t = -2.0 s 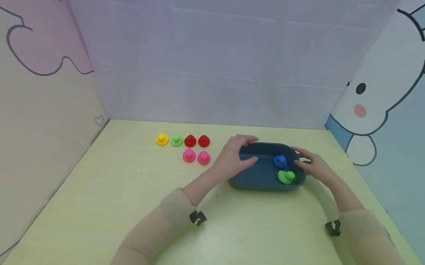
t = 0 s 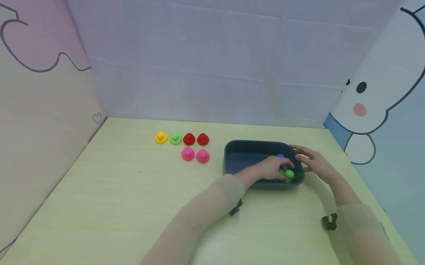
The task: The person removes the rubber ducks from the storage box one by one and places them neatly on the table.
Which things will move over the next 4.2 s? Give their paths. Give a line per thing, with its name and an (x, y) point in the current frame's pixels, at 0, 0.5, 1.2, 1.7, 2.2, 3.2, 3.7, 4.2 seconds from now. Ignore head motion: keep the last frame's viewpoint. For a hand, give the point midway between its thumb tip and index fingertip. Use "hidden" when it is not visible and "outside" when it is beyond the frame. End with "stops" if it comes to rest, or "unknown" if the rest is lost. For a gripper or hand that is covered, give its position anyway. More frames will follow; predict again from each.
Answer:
green rubber duck: (287, 175) (287, 176) (284, 175) (284, 174) (277, 171) (259, 169) (244, 166) (226, 160)
left hand: (290, 174) (287, 175) (287, 177) (288, 174) (281, 171) (263, 168) (246, 166) (228, 160)

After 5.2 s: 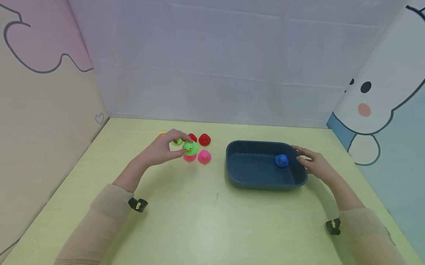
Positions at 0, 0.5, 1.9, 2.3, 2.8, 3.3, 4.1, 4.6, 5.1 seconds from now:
green rubber duck: (190, 148) (178, 148) (174, 154) stops
left hand: (187, 147) (176, 147) (172, 153) (174, 149) (186, 143) (204, 140) (235, 134) (259, 139) (277, 148)

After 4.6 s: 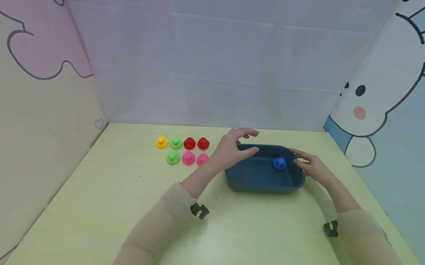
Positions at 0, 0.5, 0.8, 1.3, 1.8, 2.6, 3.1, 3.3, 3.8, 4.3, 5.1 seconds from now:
blue rubber duck: (280, 164) (280, 164) (280, 164) (280, 164) (280, 164) (280, 166) (278, 169) (278, 171) (277, 171) (277, 169) (268, 157)
left hand: (257, 142) (275, 150) (279, 153) (282, 156) (283, 162) (280, 166) (277, 169) (278, 171) (278, 171) (278, 169) (269, 157)

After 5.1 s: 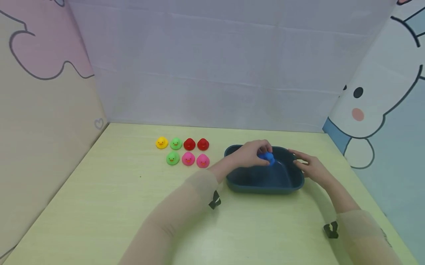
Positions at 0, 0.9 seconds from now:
blue rubber duck: (268, 158) (247, 146)
left hand: (269, 158) (249, 145)

